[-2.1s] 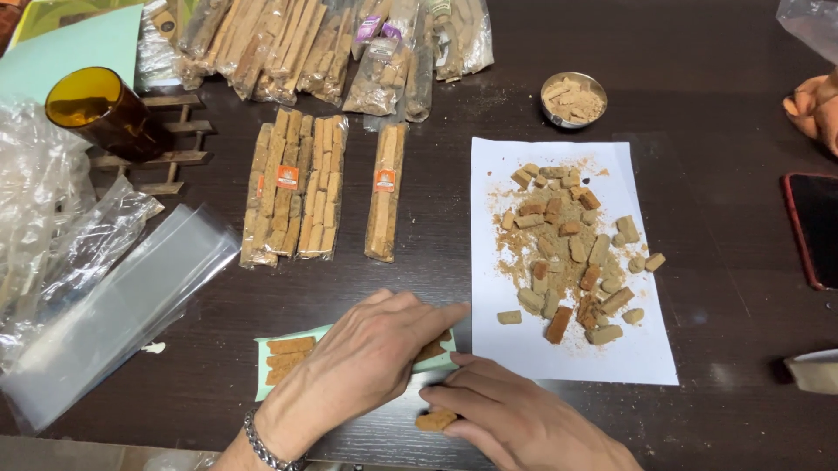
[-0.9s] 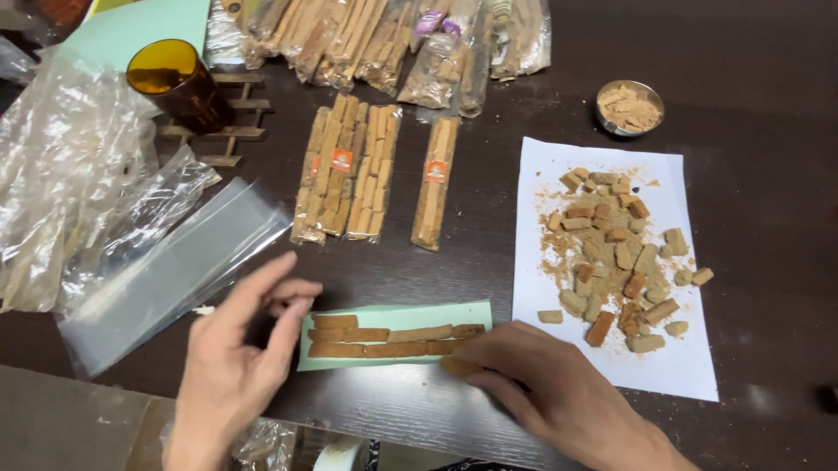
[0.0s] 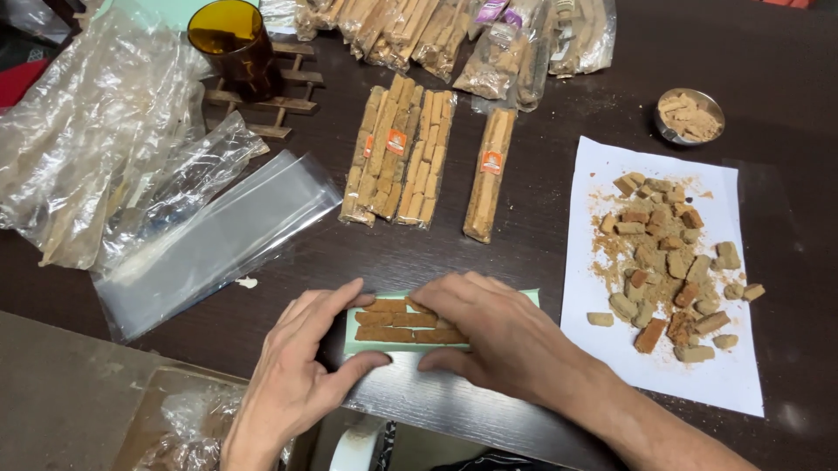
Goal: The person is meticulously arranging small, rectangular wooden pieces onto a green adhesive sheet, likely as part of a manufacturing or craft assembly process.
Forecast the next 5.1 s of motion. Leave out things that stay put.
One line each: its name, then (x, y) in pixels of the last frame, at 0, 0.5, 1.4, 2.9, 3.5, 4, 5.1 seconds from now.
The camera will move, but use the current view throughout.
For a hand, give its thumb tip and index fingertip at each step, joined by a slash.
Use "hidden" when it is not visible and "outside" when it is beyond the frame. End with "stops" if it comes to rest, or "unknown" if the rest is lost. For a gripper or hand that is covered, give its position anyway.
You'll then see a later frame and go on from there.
left hand: (384, 356)/(362, 281) (389, 358)/(362, 273) (359, 329)/(336, 262) (388, 353)/(361, 271) (361, 338)/(312, 266) (343, 317)/(305, 259) (350, 323)/(312, 268)
right hand: (413, 363)/(412, 307) (423, 355)/(409, 298) (412, 297)/(407, 283) (425, 305)/(413, 294) (660, 286)/(675, 239) (731, 238)/(714, 210) (662, 347)/(673, 339)

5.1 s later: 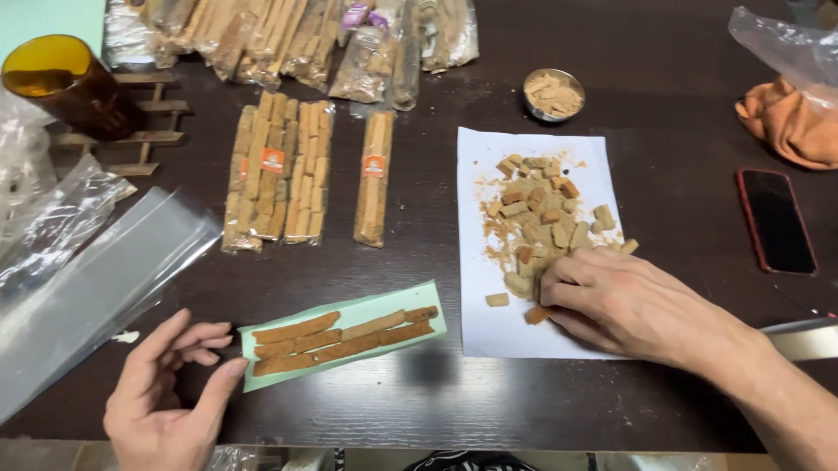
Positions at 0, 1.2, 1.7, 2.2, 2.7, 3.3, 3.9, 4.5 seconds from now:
reddish-brown wooden piece: (540, 313) (364, 310) (361, 316) (361, 316) (361, 316) (361, 316) hidden hidden
dark-spotted wooden piece: (571, 291) (571, 291) (571, 291) (571, 291) (571, 291) (577, 268) (399, 300) (396, 294)
left hand: (240, 358)/(185, 310) (242, 364)/(190, 314) (242, 361)/(197, 314) (308, 338)/(277, 303) (525, 323)/(520, 304) (556, 285)/(580, 261) (396, 306)/(400, 295) (370, 293)/(415, 267)
right hand: (541, 319)/(551, 309) (373, 299)/(360, 292) (377, 301)/(363, 292) (628, 313)/(623, 259) (671, 369)/(675, 402) (686, 373)/(685, 406) (671, 369)/(667, 412) (667, 369)/(660, 405)

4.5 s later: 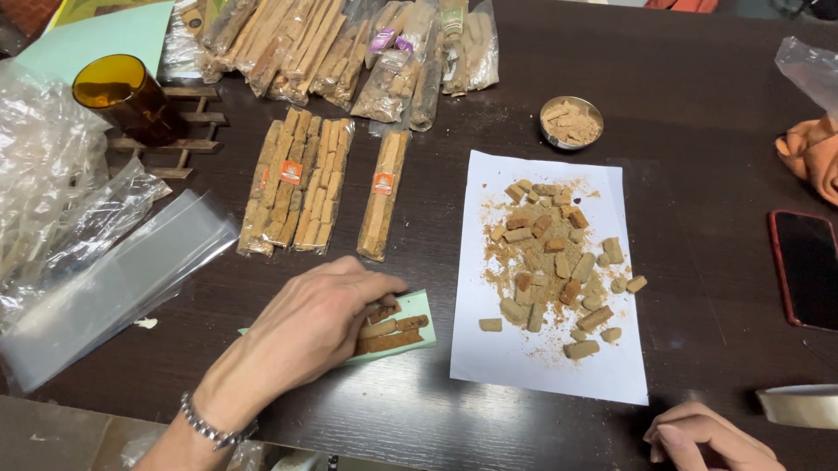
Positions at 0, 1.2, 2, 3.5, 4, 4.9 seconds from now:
short brown wooden piece: (541, 225) (541, 225) (541, 225) (484, 208) (424, 288) (413, 309)
left hand: (355, 309)/(402, 288) (443, 280)/(459, 248) (536, 213)/(578, 209) (484, 209)/(496, 182) (420, 292)/(431, 285) (406, 291)/(443, 285)

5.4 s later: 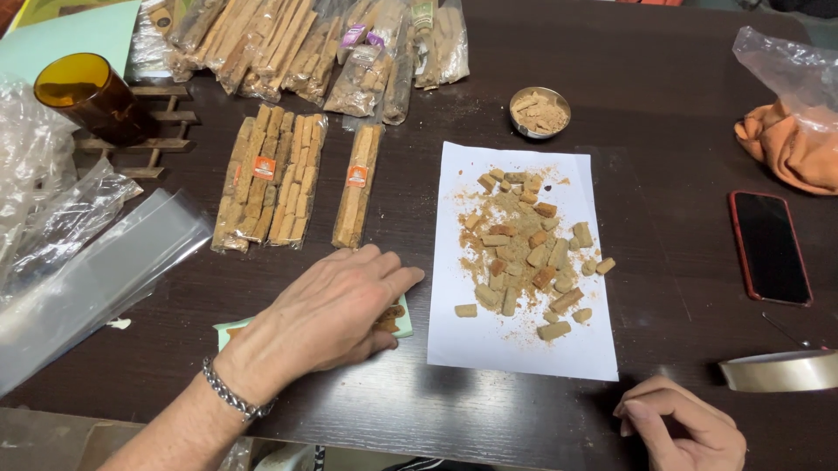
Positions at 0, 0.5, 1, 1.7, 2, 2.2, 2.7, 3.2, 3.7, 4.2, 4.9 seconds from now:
white paper with pile of wood chips: (520, 258) (520, 258) (520, 258) (517, 260) (540, 244) stops
left hand: (391, 347)/(414, 281) (392, 347)/(412, 267) (210, 358)/(176, 288) (304, 369)/(293, 295) (297, 371)/(290, 286) (200, 340)/(180, 284) (220, 374)/(201, 316) (220, 369)/(203, 314) (301, 370)/(285, 294) (300, 365)/(289, 290) (306, 374)/(281, 265)
right hand: (625, 392)/(623, 430) (627, 392)/(625, 431) (555, 415)/(554, 387) (435, 449)/(419, 367) (470, 426)/(455, 357) (467, 388)/(451, 336) (407, 327)/(398, 296) (397, 326)/(396, 292) (316, 372)/(311, 331) (316, 361)/(317, 334) (344, 350)/(326, 321)

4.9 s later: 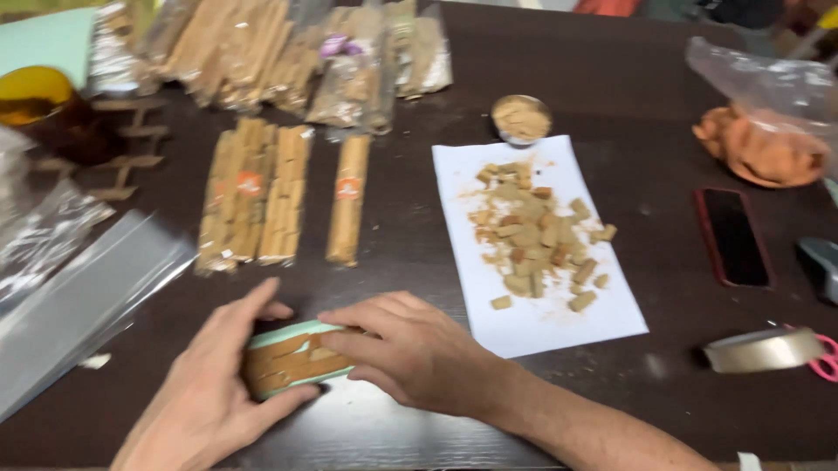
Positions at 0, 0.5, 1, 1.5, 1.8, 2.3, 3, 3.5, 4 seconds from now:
clear plastic sleeve: hidden hidden (644, 248) (639, 253) (661, 211) (630, 342) outside outside outside
left hand: (309, 396)/(275, 284) (411, 391)/(408, 346) (480, 438)/(477, 417) outside/(545, 457) (524, 470)/(518, 459) (547, 429)/(557, 404) outside outside outside
right hand: (350, 367)/(330, 339) (631, 299)/(637, 271) (694, 265)/(686, 268) (648, 282)/(656, 270) (711, 233)/(718, 230) outside outside outside outside

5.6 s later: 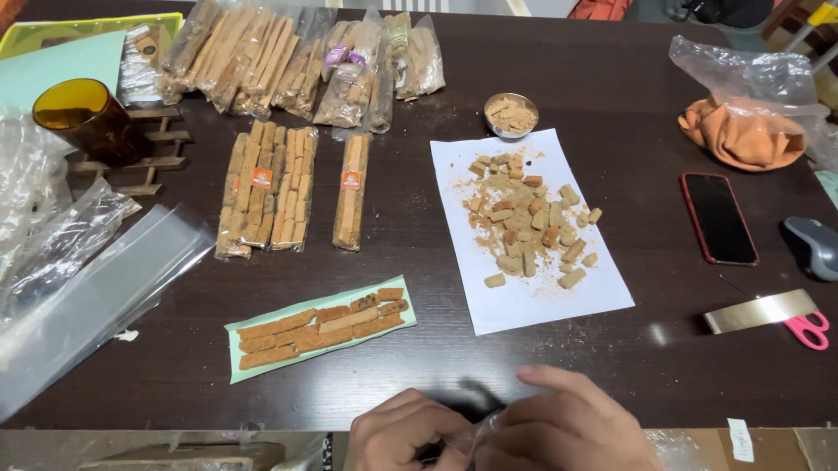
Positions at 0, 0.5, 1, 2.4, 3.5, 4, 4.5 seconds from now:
green adhesive sheet with rows of wooden pieces: (321, 328) (321, 328) (321, 328) (321, 328) (306, 334) (280, 339) (279, 337)
clear plastic sleeve: (482, 434) (482, 436) (536, 405) outside (439, 341) (431, 334) (428, 338)
left hand: (461, 434)/(468, 443) (456, 439)/(468, 445) (438, 455)/(439, 421) outside/(315, 457) (363, 348)/(360, 280) (338, 355)/(342, 291) (337, 346)/(335, 282)
right hand: (491, 462)/(479, 451) (492, 452)/(489, 443) (605, 421)/(585, 417) outside (447, 336)/(444, 340) (406, 330)/(397, 328) (391, 326)/(383, 316)

